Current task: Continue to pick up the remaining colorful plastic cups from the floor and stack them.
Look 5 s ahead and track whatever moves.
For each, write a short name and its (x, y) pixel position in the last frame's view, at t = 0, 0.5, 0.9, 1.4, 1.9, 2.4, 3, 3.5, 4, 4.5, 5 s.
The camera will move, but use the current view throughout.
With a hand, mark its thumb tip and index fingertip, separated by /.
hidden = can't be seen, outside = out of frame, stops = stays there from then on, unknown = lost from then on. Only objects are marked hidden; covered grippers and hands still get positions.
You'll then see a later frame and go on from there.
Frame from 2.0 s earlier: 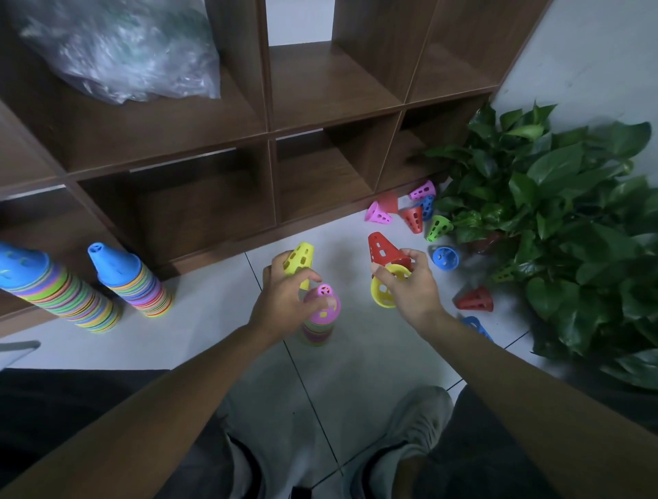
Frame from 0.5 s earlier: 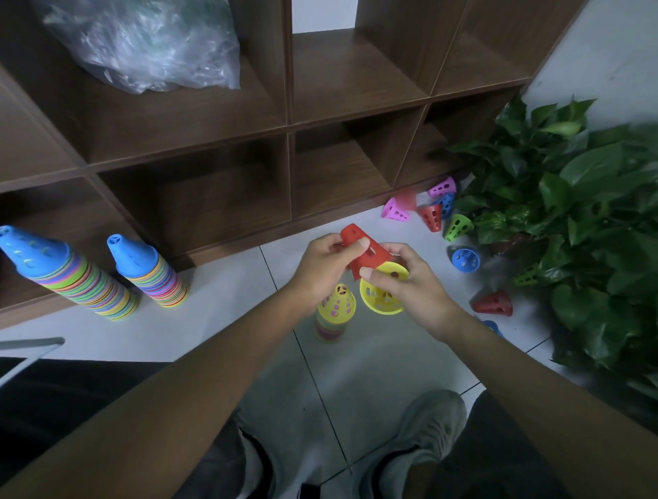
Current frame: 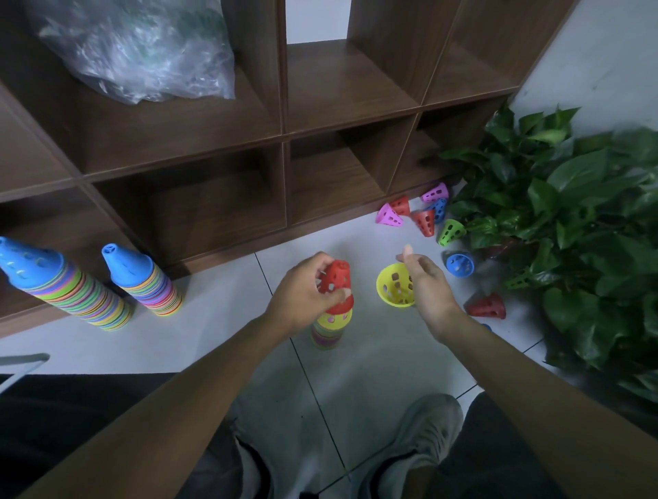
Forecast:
red plastic cup: (336, 284) (335, 317) (335, 317) (335, 317) hidden hidden hidden hidden hidden hidden hidden
yellow plastic cup: (397, 285) (391, 267) (378, 275) (343, 275) (332, 309) stops
pink plastic cup: (388, 216) (388, 216) (388, 216) (388, 216) (388, 216) (388, 216) (388, 216) (399, 223) (394, 231) (382, 235) (359, 236)
red plastic cup: (399, 207) (399, 207) (399, 207) (399, 207) (399, 207) (399, 207) (399, 207) (399, 207) (397, 213) (381, 218) (356, 218)
red plastic cup: (424, 221) (424, 221) (424, 221) (424, 221) (424, 221) (424, 221) (424, 221) (424, 218) (418, 220) (413, 217) (406, 223)
blue plastic cup: (438, 210) (438, 210) (438, 210) (438, 210) (438, 210) (438, 210) (438, 210) (438, 210) (432, 207) (430, 208) (415, 215)
green plastic cup: (450, 231) (450, 231) (450, 231) (450, 231) (450, 231) (450, 231) hidden hidden hidden (427, 243) (420, 250)
left hand: (349, 292)/(340, 273) (363, 238)/(367, 273) (372, 256)/(385, 278) (351, 291)/(342, 269) (356, 293)/(351, 274) (375, 247)/(369, 240) (396, 226)/(402, 207) (393, 228)/(412, 205) (388, 232)/(401, 207) (389, 242)/(380, 221) (371, 238)/(364, 223)
right hand: (408, 246)/(396, 261) (424, 224)/(398, 224) (405, 226)/(377, 223) (396, 255)/(400, 244) (402, 270)/(408, 261) (424, 252)/(435, 239) (419, 231)/(442, 212) (414, 228)/(431, 199) (414, 234)/(418, 218) (404, 229)/(417, 211) (398, 235)/(406, 216)

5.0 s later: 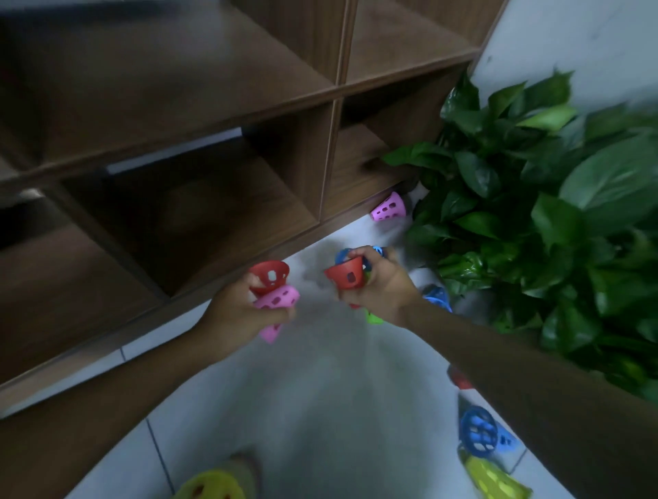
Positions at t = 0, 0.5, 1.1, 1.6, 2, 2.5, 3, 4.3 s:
pink plastic cup: (277, 306) (135, 412) outside outside outside outside outside outside
red plastic cup: (268, 276) (119, 348) outside outside outside outside outside outside
red plastic cup: (347, 276) (291, 443) outside outside hidden outside outside hidden
blue plastic cup: (360, 255) (290, 363) outside outside outside stops
green plastic cup: (374, 315) outside outside outside hidden outside outside outside
left hand: (291, 314)/(278, 288) (154, 461)/(108, 404) outside outside outside outside outside outside
right hand: (336, 296)/(347, 262) (281, 461)/(298, 357) outside outside outside outside/(241, 488) outside outside

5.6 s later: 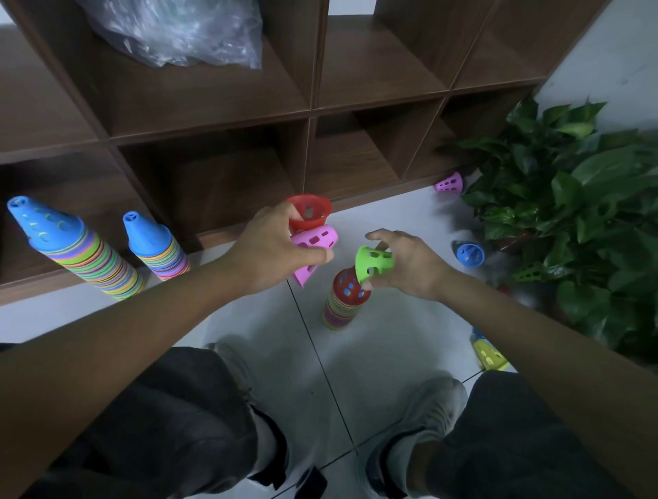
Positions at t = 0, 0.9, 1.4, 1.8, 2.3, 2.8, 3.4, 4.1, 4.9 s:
pink plastic cup: (314, 245) (340, 260) (342, 262) (314, 239) (319, 240) (351, 257) (355, 281) (354, 288) (354, 288)
red plastic cup: (308, 212) (349, 213) (368, 217) (379, 258) (355, 287) (355, 287) hidden hidden hidden
green plastic cup: (372, 263) (355, 288) (355, 288) (355, 288) hidden hidden hidden hidden hidden
left hand: (334, 255)/(315, 216) (361, 267)/(350, 242) (369, 269)/(357, 219) (336, 241)/(323, 235) (335, 232)/(325, 227) (368, 269)/(360, 242) (365, 289)/(367, 264) (426, 234)/(426, 230) (487, 266)/(488, 245)
right hand: (364, 286)/(367, 237) (372, 217)/(346, 229) (391, 199)/(348, 223) (370, 248)/(388, 239) (364, 280)/(361, 256) (394, 280)/(393, 264) (407, 276)/(407, 266) (452, 278)/(457, 270) (480, 300)/(501, 285)

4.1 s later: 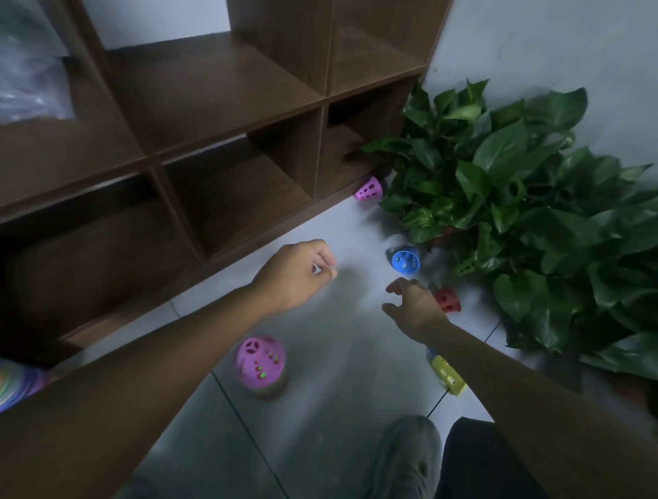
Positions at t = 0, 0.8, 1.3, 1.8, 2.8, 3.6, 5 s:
blue plastic cup: (405, 261) (412, 260) (390, 264) (373, 267) (288, 280) (256, 361) hidden
red plastic cup: (446, 299) (446, 299) (425, 300) (408, 302) (385, 303) (336, 313) (259, 353)
left hand: (333, 271)/(332, 266) (423, 272)/(419, 247) (390, 279)/(383, 263) (371, 281)/(362, 257) (303, 297)/(291, 274) (252, 377)/(245, 339) (284, 312)/(282, 297)
right hand: (384, 305)/(389, 292) (427, 309)/(443, 287) (422, 318)/(422, 293) (405, 312)/(407, 292) (377, 291)/(388, 290) (327, 311)/(341, 301) (334, 327)/(335, 303)

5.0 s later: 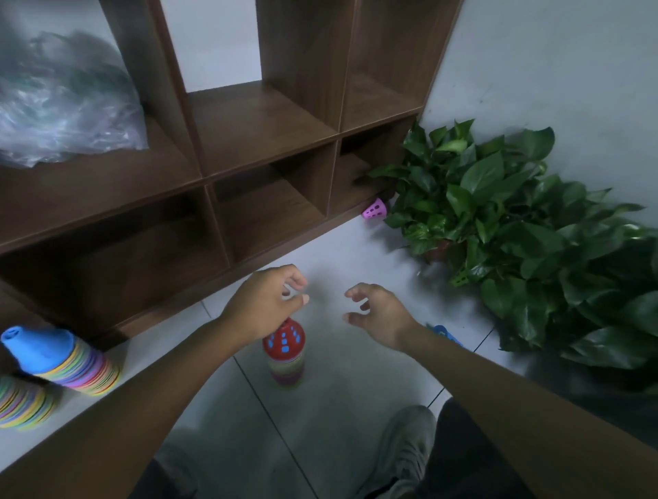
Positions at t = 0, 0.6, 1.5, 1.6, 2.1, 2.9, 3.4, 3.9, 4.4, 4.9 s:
purple-pink plastic cup: (375, 210) (375, 210) (381, 209) (382, 209) (374, 222) (355, 242) (337, 265) (288, 298) (283, 338) (283, 338)
left hand: (308, 295)/(305, 285) (350, 253)/(348, 241) (374, 225)/(381, 201) (376, 219)/(382, 199) (379, 233)/(376, 215) (363, 250)/(355, 238) (342, 275)/(341, 251) (289, 311)/(287, 284) (312, 320)/(308, 294) (384, 333)/(379, 318)
right hand: (345, 314)/(347, 296) (378, 287)/(379, 276) (388, 277)/(389, 268) (387, 278)/(389, 268) (388, 274)/(389, 268) (381, 274)/(384, 266) (390, 284)/(395, 278) (375, 296)/(379, 290) (386, 301)/(389, 296) (467, 326)/(472, 320)

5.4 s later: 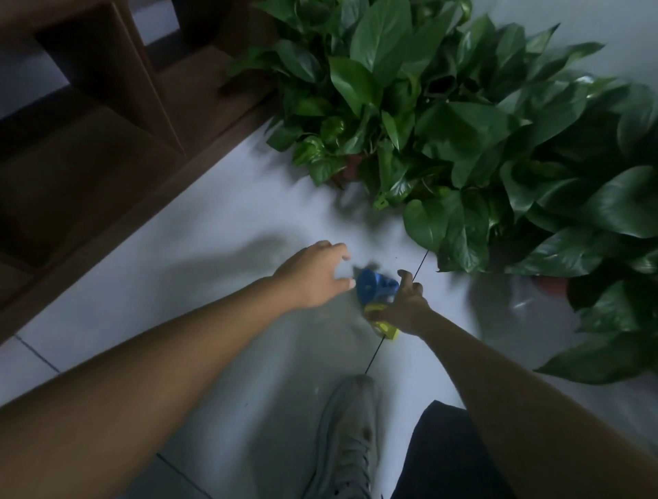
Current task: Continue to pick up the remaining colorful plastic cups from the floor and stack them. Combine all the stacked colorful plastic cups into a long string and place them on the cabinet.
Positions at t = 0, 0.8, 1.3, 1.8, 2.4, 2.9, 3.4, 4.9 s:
blue plastic cup: (375, 287) (377, 291) (311, 256) (69, 252) outside (40, 440) (33, 472) hidden
yellow plastic cup: (381, 321) (399, 311) (354, 281) (266, 238) (56, 309) outside (24, 423) outside
left hand: (354, 280)/(348, 259) (375, 302)/(365, 284) (322, 277)/(299, 264) (85, 285)/(51, 253) outside (37, 470)/(18, 393) outside outside
right hand: (363, 317)/(396, 276) (395, 316)/(404, 310) (340, 272)/(360, 272) (248, 227)/(271, 234) outside/(124, 272) outside/(65, 342) (35, 452)/(62, 379) outside/(2, 398)

